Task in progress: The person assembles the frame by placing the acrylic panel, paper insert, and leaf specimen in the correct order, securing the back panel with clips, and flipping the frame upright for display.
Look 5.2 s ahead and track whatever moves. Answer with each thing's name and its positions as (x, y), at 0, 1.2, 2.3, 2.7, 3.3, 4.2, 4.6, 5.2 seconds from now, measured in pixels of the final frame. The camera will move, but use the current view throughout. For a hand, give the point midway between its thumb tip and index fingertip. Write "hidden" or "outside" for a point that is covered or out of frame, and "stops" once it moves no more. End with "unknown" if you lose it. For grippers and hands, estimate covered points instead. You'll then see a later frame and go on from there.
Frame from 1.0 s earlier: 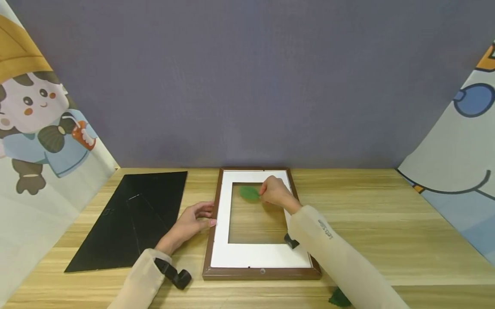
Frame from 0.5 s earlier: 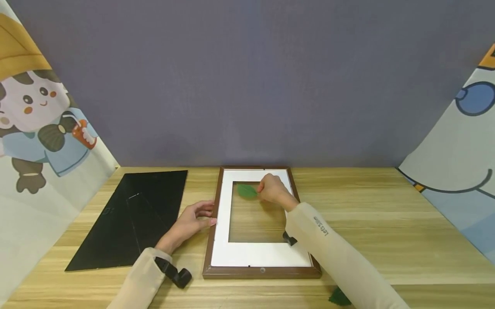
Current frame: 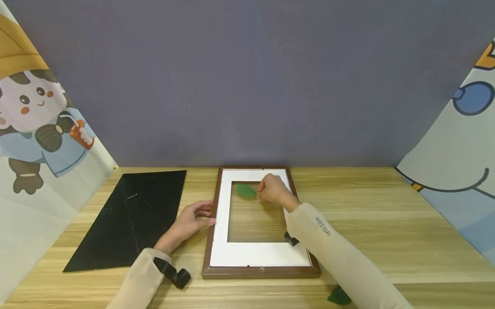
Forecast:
right hand: (263, 196) (280, 200) (299, 211) (309, 218) (330, 232) (358, 260) (366, 272) (371, 285)

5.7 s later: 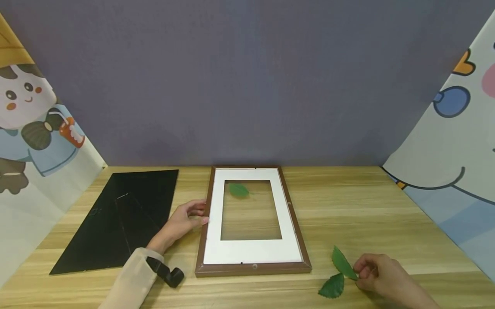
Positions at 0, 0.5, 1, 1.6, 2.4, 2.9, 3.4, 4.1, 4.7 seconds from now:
narrow pointed green leaf: (343, 264) (341, 261) (334, 257) (325, 241) (310, 228) (301, 222) (289, 217) (277, 209) (266, 206)
right hand: (359, 282) (359, 278) (353, 270) (343, 252) (327, 241) (317, 233) (306, 228) (293, 219) (282, 213)

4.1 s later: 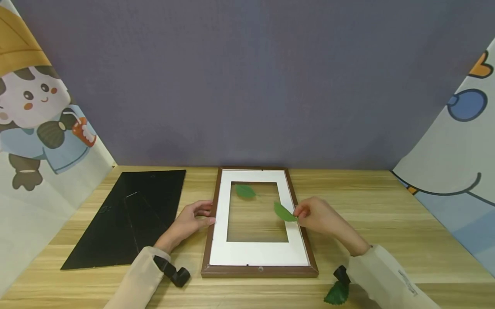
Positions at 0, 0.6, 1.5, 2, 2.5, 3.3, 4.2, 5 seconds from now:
narrow pointed green leaf: (284, 212) (272, 208) (256, 206) (249, 207) stops
right hand: (300, 222) (289, 216) (274, 213) (267, 211) (265, 211) (268, 211) (284, 218) (302, 227)

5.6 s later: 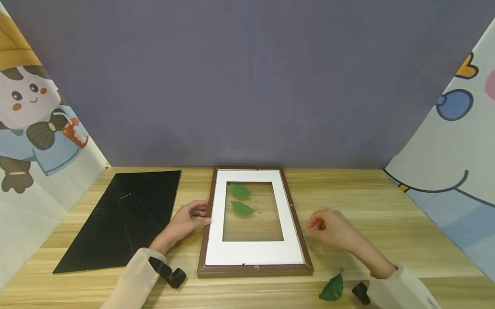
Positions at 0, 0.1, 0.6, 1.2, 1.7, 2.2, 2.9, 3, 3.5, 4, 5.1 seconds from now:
broad serrated dark green leaf: (333, 288) (333, 288) (333, 288) (333, 288) (333, 288) (333, 288) (334, 291) (331, 288) (326, 275) (329, 271) (323, 250)
right hand: (312, 234) (315, 236) (326, 244) (338, 258) (344, 269) (344, 273) (351, 278) (351, 278) (350, 277) (350, 273) (341, 251)

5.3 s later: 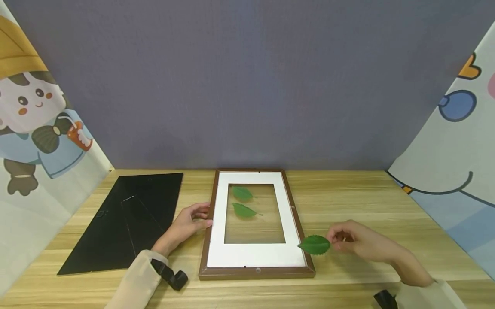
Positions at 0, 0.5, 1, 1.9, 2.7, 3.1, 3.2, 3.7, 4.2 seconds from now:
broad serrated dark green leaf: (315, 245) (292, 226) (282, 219) (270, 209) (265, 217) (265, 219) (265, 220) (263, 226) (261, 228)
right hand: (336, 249) (313, 233) (304, 226) (290, 219) (286, 219) (285, 218) (284, 217) (281, 218) (277, 218)

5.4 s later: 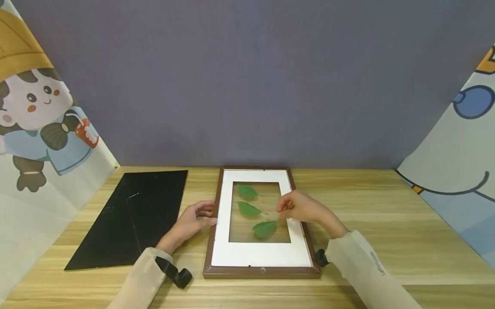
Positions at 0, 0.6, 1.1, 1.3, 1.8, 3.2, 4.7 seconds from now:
left hand: (217, 212) (217, 212) (217, 212) (217, 212) (216, 210) (195, 203) (152, 208)
right hand: (283, 216) (297, 216) (302, 212) stops

